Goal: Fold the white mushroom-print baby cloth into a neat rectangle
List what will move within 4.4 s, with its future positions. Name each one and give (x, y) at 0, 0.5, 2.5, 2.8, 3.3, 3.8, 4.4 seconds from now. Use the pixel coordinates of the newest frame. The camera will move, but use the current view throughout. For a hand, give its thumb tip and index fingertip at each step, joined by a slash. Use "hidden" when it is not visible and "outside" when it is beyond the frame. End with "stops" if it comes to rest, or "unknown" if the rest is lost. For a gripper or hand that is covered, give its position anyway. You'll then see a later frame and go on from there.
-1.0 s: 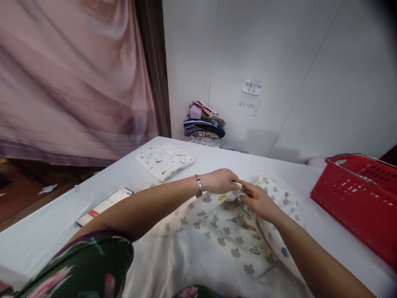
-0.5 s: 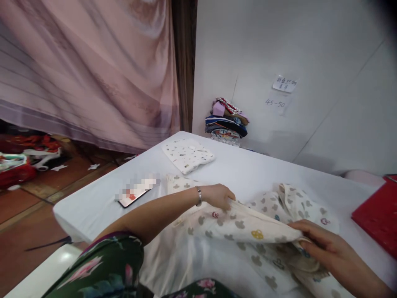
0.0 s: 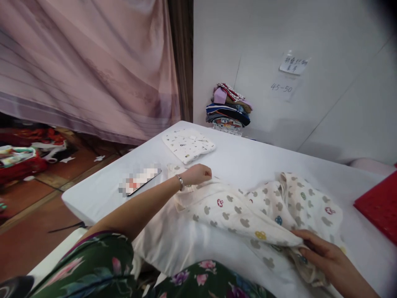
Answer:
white mushroom-print baby cloth: (257, 219) (260, 219) hidden (258, 213) (260, 218) (259, 206) (264, 213)
left hand: (210, 180)/(210, 181) (224, 192)/(220, 194) unknown

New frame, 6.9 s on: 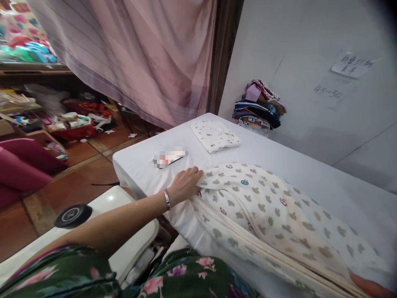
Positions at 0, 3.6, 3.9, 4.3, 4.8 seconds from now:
white mushroom-print baby cloth: (273, 223) (273, 171) (268, 190) (268, 196) (266, 205)
left hand: (196, 183)/(201, 179) (223, 162)/(225, 155) (206, 180)/(211, 176) (198, 189)/(206, 182) (197, 200)/(206, 194)

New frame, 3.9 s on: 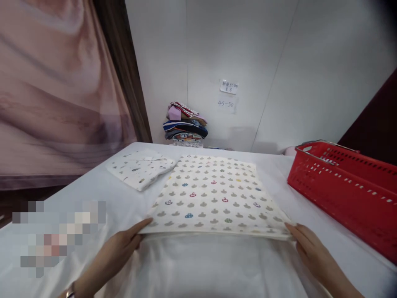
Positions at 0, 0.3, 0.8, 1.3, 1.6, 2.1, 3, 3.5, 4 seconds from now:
white mushroom-print baby cloth: (215, 197) (217, 203) (217, 213) (214, 211) (214, 211) (211, 203) (210, 194) stops
left hand: (138, 235)/(148, 222) (128, 256)/(142, 236) (125, 278)/(143, 254) (175, 221)/(178, 206) (175, 225)/(180, 206) unknown
right hand: (296, 245)/(284, 230) (303, 264)/(292, 250) unknown

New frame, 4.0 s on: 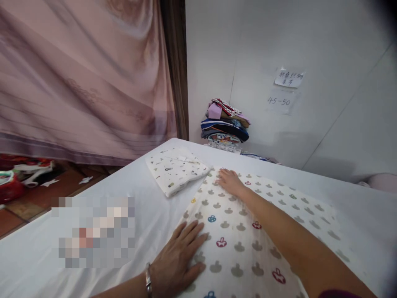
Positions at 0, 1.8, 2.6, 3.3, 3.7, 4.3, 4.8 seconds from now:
white mushroom-print baby cloth: (257, 236) (257, 236) (248, 248) (244, 249) (246, 245) stops
right hand: (215, 180)/(216, 175) (301, 201)/(305, 194) outside outside outside outside outside

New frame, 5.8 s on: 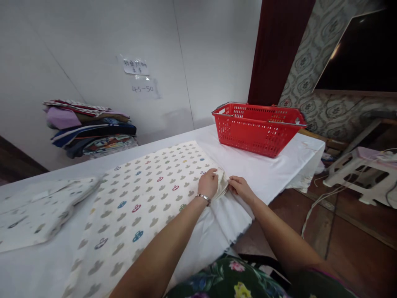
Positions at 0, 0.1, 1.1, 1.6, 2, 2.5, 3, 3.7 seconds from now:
left hand: (215, 174)/(216, 170) (216, 173)/(216, 167) (218, 180)/(218, 168) (219, 180)/(220, 167) (221, 181)/(224, 167) (225, 184)/(228, 170) (228, 186)/(230, 171) (224, 182)/(226, 166)
right hand: (228, 181)/(230, 187) (228, 181)/(229, 187) (234, 176)/(231, 179) (227, 182)/(228, 186) (229, 178)/(230, 182) stops

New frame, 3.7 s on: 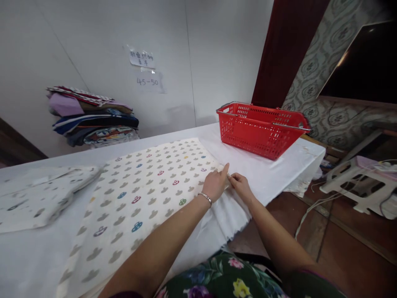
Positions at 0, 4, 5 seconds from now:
white mushroom-print baby cloth: (148, 194) (169, 190) (169, 190)
left hand: (224, 180)/(228, 165) (138, 177)/(137, 171) (127, 194)/(122, 185)
right hand: (229, 177)/(231, 182) (219, 155)/(220, 156) (196, 140)/(199, 138)

